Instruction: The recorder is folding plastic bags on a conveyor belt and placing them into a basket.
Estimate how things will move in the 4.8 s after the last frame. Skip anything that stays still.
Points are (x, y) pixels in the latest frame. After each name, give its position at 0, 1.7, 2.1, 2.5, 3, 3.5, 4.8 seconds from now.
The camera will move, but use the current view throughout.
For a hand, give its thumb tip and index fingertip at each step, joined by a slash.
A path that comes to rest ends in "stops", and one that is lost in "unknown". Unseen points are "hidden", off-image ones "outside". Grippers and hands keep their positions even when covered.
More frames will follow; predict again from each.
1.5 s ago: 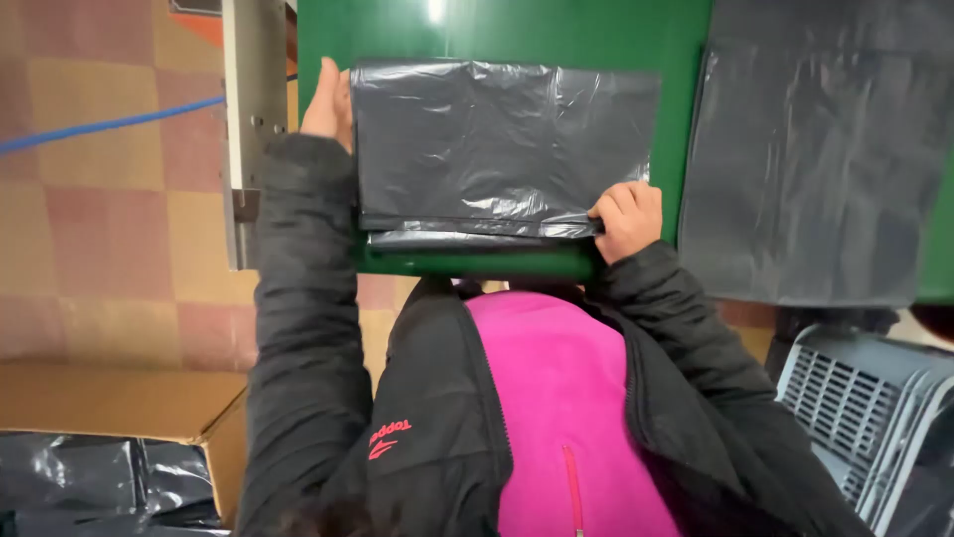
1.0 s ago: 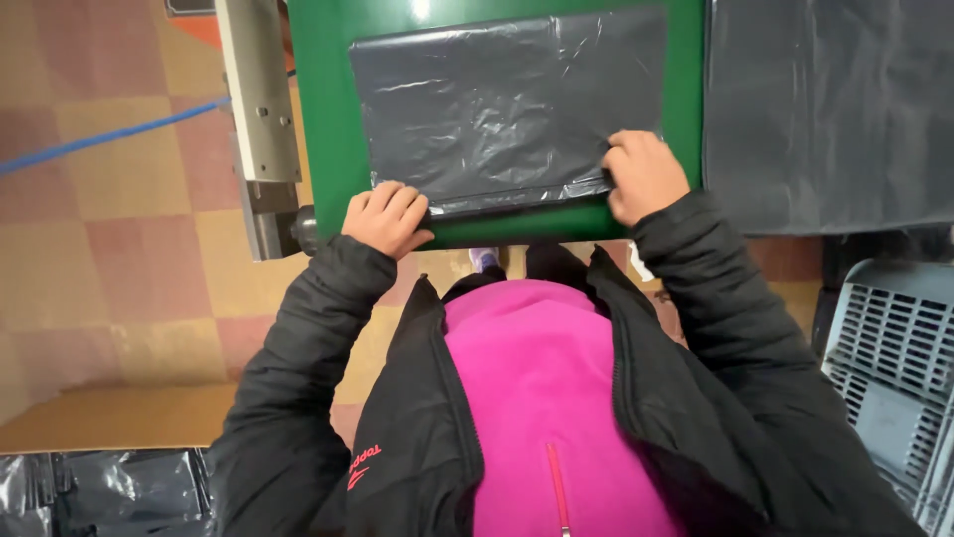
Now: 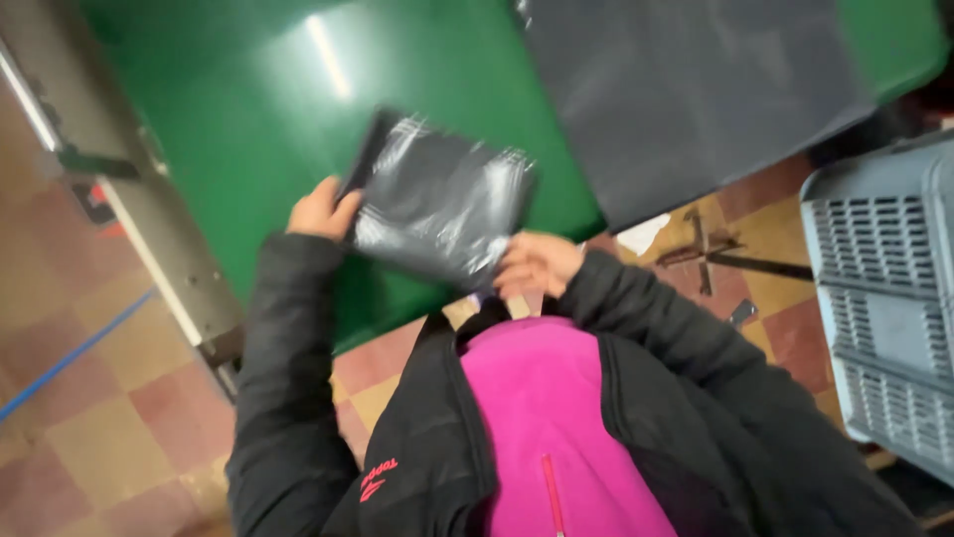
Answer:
black plastic bag: (440, 198) (328, 219) (328, 219) (328, 219) (328, 219) (328, 219) hidden
black plastic bag: (693, 90) outside outside outside (655, 10) (649, 54) (387, 209)
left hand: (357, 195)/(336, 192) outside outside (407, 25)/(456, 6) (583, 167)/(575, 112) (629, 175)/(626, 160) (335, 179)/(310, 175)
right hand: (523, 234)/(497, 246) outside outside (710, 36)/(696, 18) (652, 118)/(633, 82) (637, 174)/(619, 152) (477, 223)/(471, 197)

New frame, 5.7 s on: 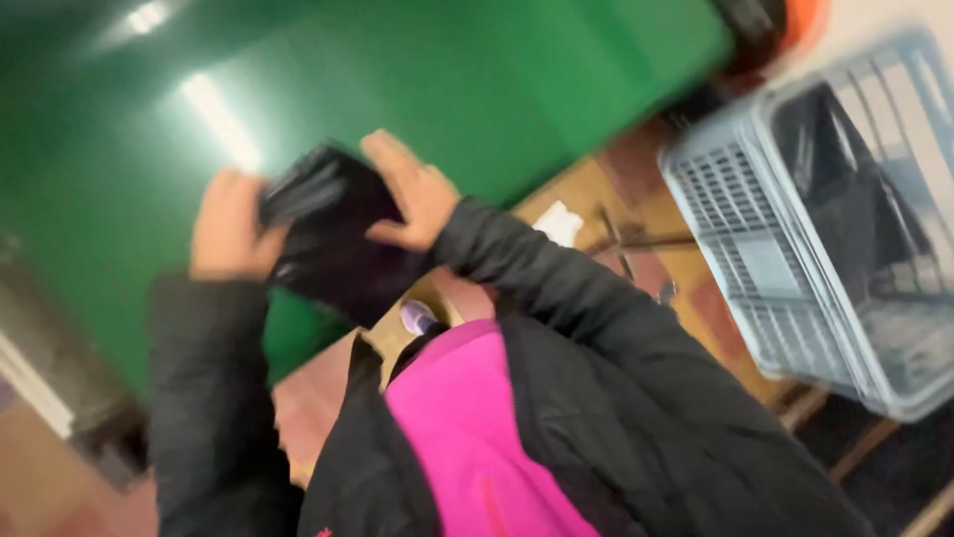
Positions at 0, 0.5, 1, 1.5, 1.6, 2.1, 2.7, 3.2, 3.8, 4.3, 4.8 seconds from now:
black plastic bag: (340, 231) (743, 139) (757, 134) (819, 99) (827, 127) (827, 127) (827, 127) (827, 127) hidden hidden hidden
black plastic bag: hidden hidden hidden hidden hidden hidden (243, 162) (247, 230) (194, 114) (264, 129) (239, 134)
black plastic bag: hidden hidden hidden hidden hidden hidden (547, 12) outside stops
left hand: (285, 219)/(266, 192) (564, 180)/(574, 138) (621, 184)/(630, 172) (567, 210)/(569, 199) (533, 219)/(533, 210) (374, 256)/(374, 253) (300, 306)/(326, 287) (243, 336)/(257, 297) (136, 298)/(90, 318) (249, 347)/(231, 362) (279, 119)/(215, 67)
right hand: (372, 231)/(371, 143) (772, 166)/(791, 153) (778, 162)/(799, 160) (745, 109)/(816, 41) (754, 115)/(820, 52) (788, 53)/(795, 57) (588, 140)/(563, 142) outside (392, 169)/(399, 170) (467, 174)/(457, 173) outside

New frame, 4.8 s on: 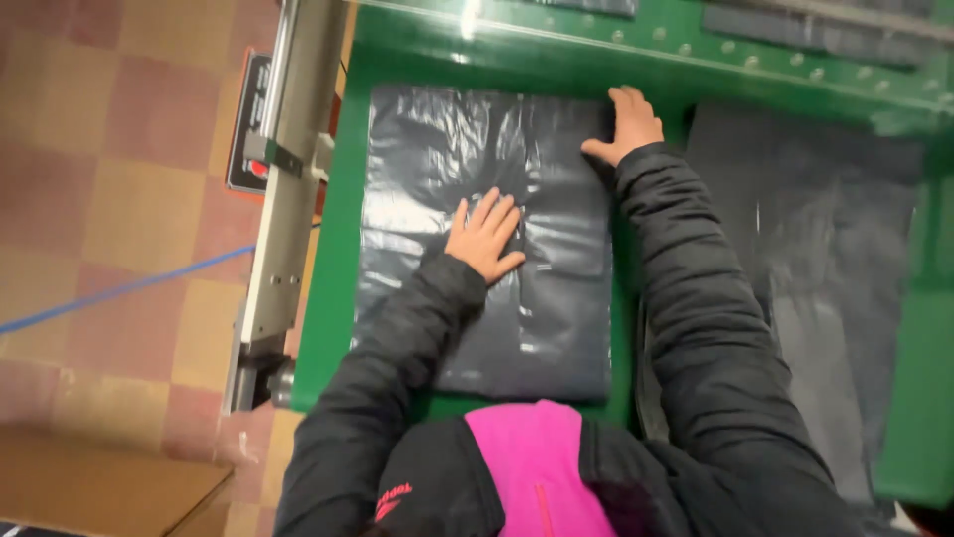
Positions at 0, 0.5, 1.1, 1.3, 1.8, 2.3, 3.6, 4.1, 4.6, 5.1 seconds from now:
black plastic bag: (489, 242) (497, 257) (502, 322) (501, 327) (517, 341) (495, 327) (422, 283) stops
black plastic bag: (805, 291) (805, 291) (805, 291) (805, 291) (805, 291) (805, 291) (692, 228) (693, 224) (704, 228) (690, 278)
left hand: (525, 258)/(517, 209) (389, 181)/(445, 197) (405, 344)/(395, 305) (402, 423)/(408, 387) (455, 326)/(465, 331) (452, 311)/(441, 280) (619, 148)/(612, 141) (618, 135)/(601, 136) (624, 153)/(651, 171) (593, 209)/(596, 207)
right hand: (587, 144)/(611, 91) (590, 180)/(588, 152) (587, 402)/(580, 395) (579, 422)/(578, 401) (512, 434)/(503, 412) (565, 425)/(553, 405) (843, 108)/(862, 94) (834, 99)/(852, 87) (921, 161)/(917, 152) (812, 377)/(808, 366)

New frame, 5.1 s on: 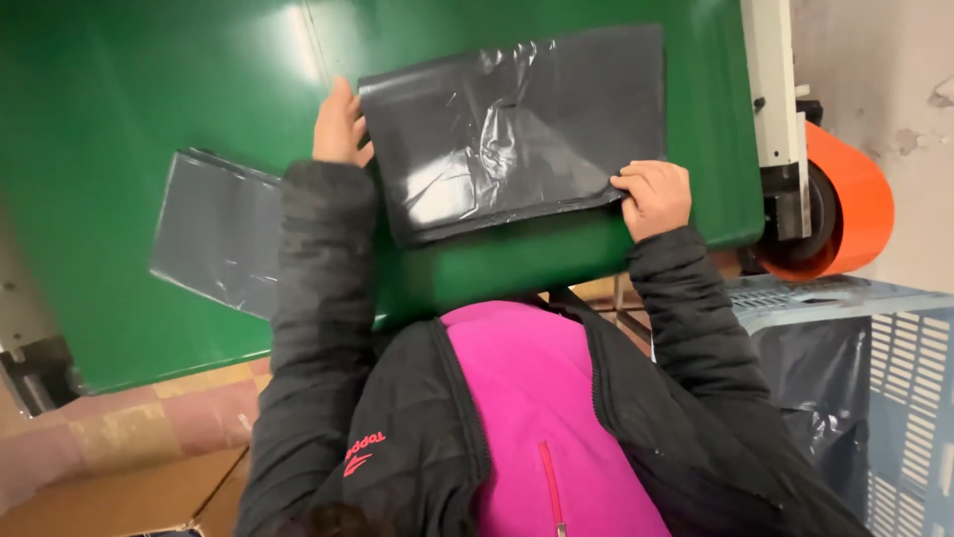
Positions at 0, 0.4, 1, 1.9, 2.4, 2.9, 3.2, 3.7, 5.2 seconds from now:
black plastic bag: (514, 134) (519, 140) (566, 152) (296, 269) (226, 272) (304, 263) (335, 305) (536, 324) (787, 481)
left hand: (344, 88)/(368, 86) (446, 226)/(448, 208) (488, 112)/(498, 148) (237, 248)/(214, 244) (251, 234)/(207, 205) (302, 223)/(261, 193) (318, 242)/(301, 219) (464, 362)/(467, 346) (329, 360)/(334, 355)
right hand: (628, 192)/(618, 182) (495, 242)/(477, 208) (619, 215)/(608, 205) (427, 269)/(438, 233) (318, 308)/(316, 282) (321, 344)/(323, 288) (353, 318)/(375, 259) (599, 342)/(616, 325) (534, 303)/(531, 291)

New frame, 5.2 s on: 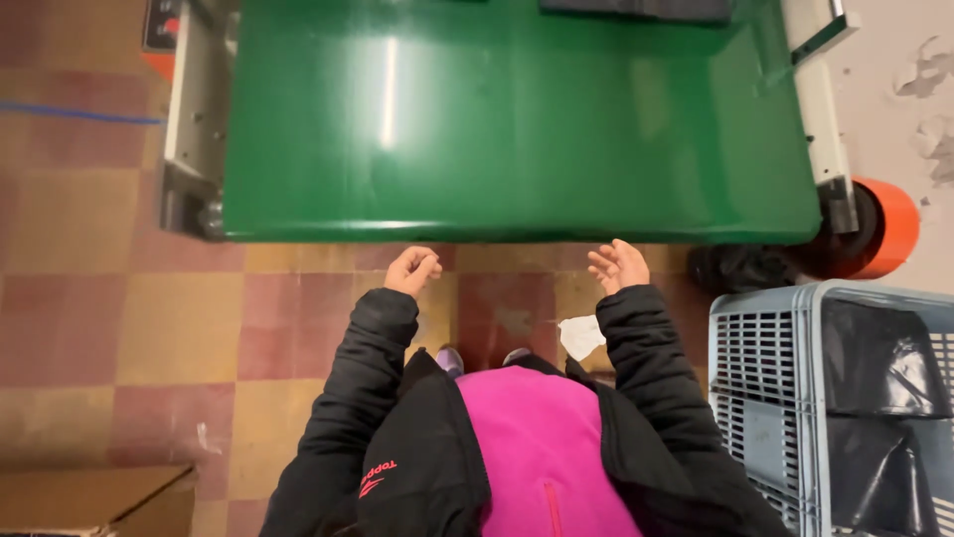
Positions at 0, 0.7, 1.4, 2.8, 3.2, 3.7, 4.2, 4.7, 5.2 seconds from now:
black plastic bag: hidden (391, 161) (407, 103) (421, 68) (426, 75) (416, 121) (418, 134) (424, 159) (434, 149)
black plastic bag: (634, 9) (661, 180) (710, 152) stops
left hand: (431, 258)/(434, 257) (366, 266)/(387, 271) outside (305, 129)/(287, 119) (416, 32)/outside (252, 10)/(319, 15) (325, 180)/(316, 140) (388, 175)/(389, 183) (361, 116)/(344, 116)
right hand: (621, 243)/(615, 238) (672, 272)/(652, 267) (543, 116)/(529, 130) outside outside (507, 106)/(493, 92) (493, 191)/(481, 165) (416, 244)/(396, 226) (484, 171)/(457, 176)

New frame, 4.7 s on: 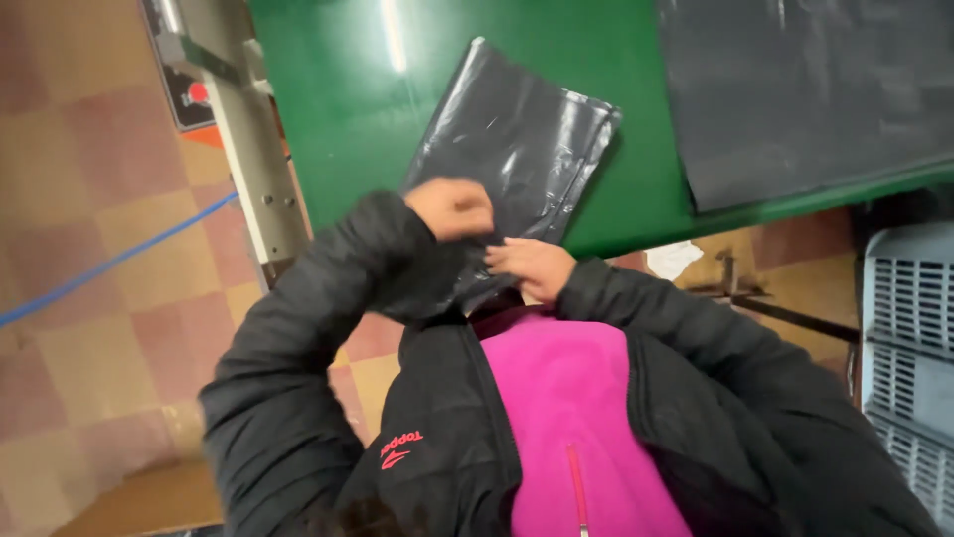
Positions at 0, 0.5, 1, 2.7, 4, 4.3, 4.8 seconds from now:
black plastic bag: (499, 172) (504, 148) (404, 157) stops
black plastic bag: (812, 90) (812, 90) (732, 6) outside (751, 7) (780, 15) (792, 37)
left hand: (478, 218)/(478, 222) (429, 146)/(411, 148) outside outside (749, 80)/(723, 79) outside (743, 12)/outside
right hand: (513, 275)/(490, 262) (570, 176)/(538, 184) (712, 100)/(681, 107) outside (721, 131)/(705, 107) (829, 86)/(791, 82) (823, 100)/(811, 91)

